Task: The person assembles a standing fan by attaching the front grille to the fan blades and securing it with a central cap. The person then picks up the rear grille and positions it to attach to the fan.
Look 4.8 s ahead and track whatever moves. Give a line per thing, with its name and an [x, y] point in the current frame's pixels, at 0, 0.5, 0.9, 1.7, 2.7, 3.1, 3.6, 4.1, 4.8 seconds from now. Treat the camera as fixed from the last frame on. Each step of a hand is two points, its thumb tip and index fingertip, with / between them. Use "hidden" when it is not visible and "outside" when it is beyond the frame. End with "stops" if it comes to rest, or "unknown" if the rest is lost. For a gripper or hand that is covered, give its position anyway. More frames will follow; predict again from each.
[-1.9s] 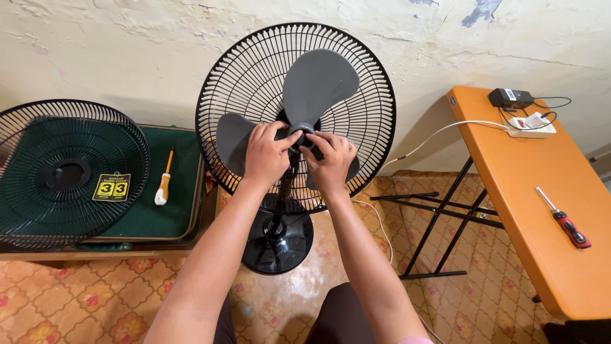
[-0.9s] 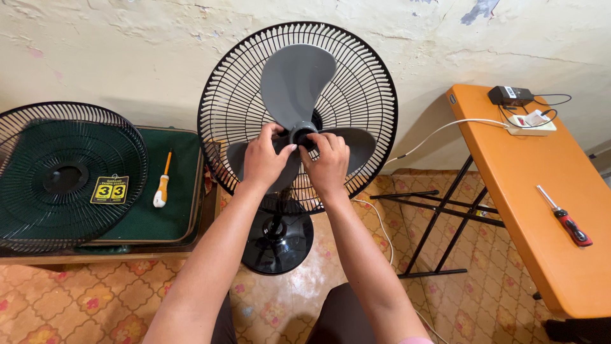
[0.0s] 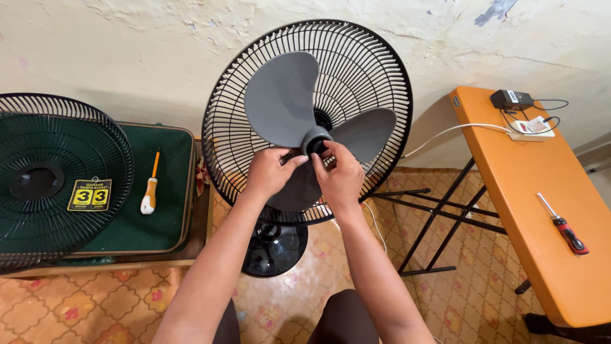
left hand: [305, 158]/[300, 150] [306, 159]/[301, 151] [299, 158]/[300, 150] [298, 159]/[299, 152] [296, 158]/[297, 149] [295, 158]/[296, 149] [294, 149]/[289, 140] [301, 143]/[290, 127] [305, 148]/[300, 141]

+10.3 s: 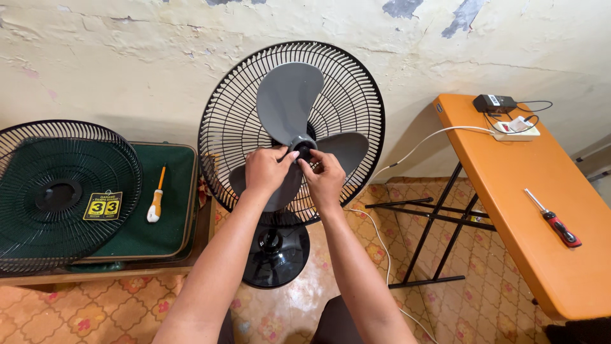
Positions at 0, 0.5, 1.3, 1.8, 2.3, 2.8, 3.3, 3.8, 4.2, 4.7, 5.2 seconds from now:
right hand: [301, 161]/[311, 150] [306, 161]/[304, 146] [299, 160]/[303, 145] [308, 161]/[312, 154] [306, 157]/[307, 146] [305, 157]/[309, 150] [310, 157]/[311, 152] [305, 156]/[307, 149] [311, 158]/[313, 156] [314, 158]/[314, 156] [309, 158]/[311, 152]

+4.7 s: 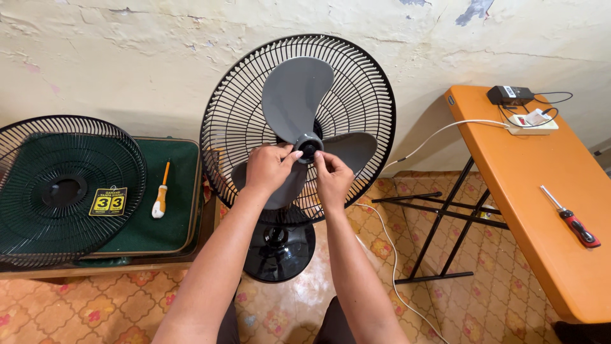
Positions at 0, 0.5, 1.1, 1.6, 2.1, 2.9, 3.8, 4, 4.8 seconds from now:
right hand: [318, 152]/[318, 150] [313, 152]/[314, 146] [307, 147]/[309, 140] [310, 153]/[311, 148] [307, 149]/[309, 140] [305, 145]/[305, 140] [308, 150]/[309, 141] [309, 158]/[311, 147] [306, 155]/[312, 146]

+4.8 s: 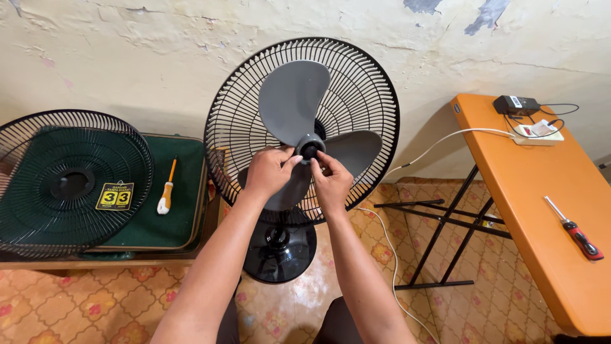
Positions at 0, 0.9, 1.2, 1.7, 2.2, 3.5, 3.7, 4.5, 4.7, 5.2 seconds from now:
gray three-blade fan propeller: [309, 140] [305, 139] [300, 141] [301, 141] [308, 136] [303, 137] [303, 138] [306, 147] [305, 148] [316, 156]
black round blade cap: [310, 151] [308, 150] [303, 152] [304, 151] [312, 148] [307, 148] [305, 148] [307, 159] [308, 160] [319, 169]
left hand: [299, 158]/[293, 149] [279, 165]/[277, 157] [250, 149]/[239, 137] [235, 176]/[224, 151] [253, 156]/[218, 132] [277, 139]/[274, 133] [276, 139]/[272, 136] [280, 146]/[276, 139] [279, 148]/[276, 144] [290, 157]/[286, 152]
right hand: [313, 159]/[319, 150] [305, 156]/[316, 149] [303, 157]/[314, 149] [303, 160]/[313, 150] [304, 150]/[318, 149] [300, 153]/[313, 146] [299, 155]/[309, 145] [300, 161]/[313, 158] [300, 165]/[311, 159] [311, 170]/[325, 170]

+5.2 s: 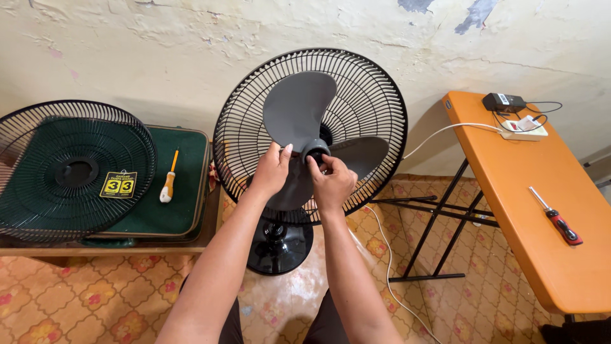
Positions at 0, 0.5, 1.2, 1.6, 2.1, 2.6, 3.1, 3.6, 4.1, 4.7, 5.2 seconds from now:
gray three-blade fan propeller: [314, 146] [315, 147] [310, 144] [312, 145] [309, 140] [307, 136] [312, 148] stops
black round blade cap: [317, 158] [317, 158] [312, 154] [313, 156] [311, 151] [310, 147] [315, 159] stops
right hand: [309, 158]/[323, 159] [311, 162]/[324, 161] [308, 160]/[321, 155] [306, 158]/[319, 155] [304, 152]/[317, 155] [304, 151]/[313, 147] [307, 158]/[319, 159] stops

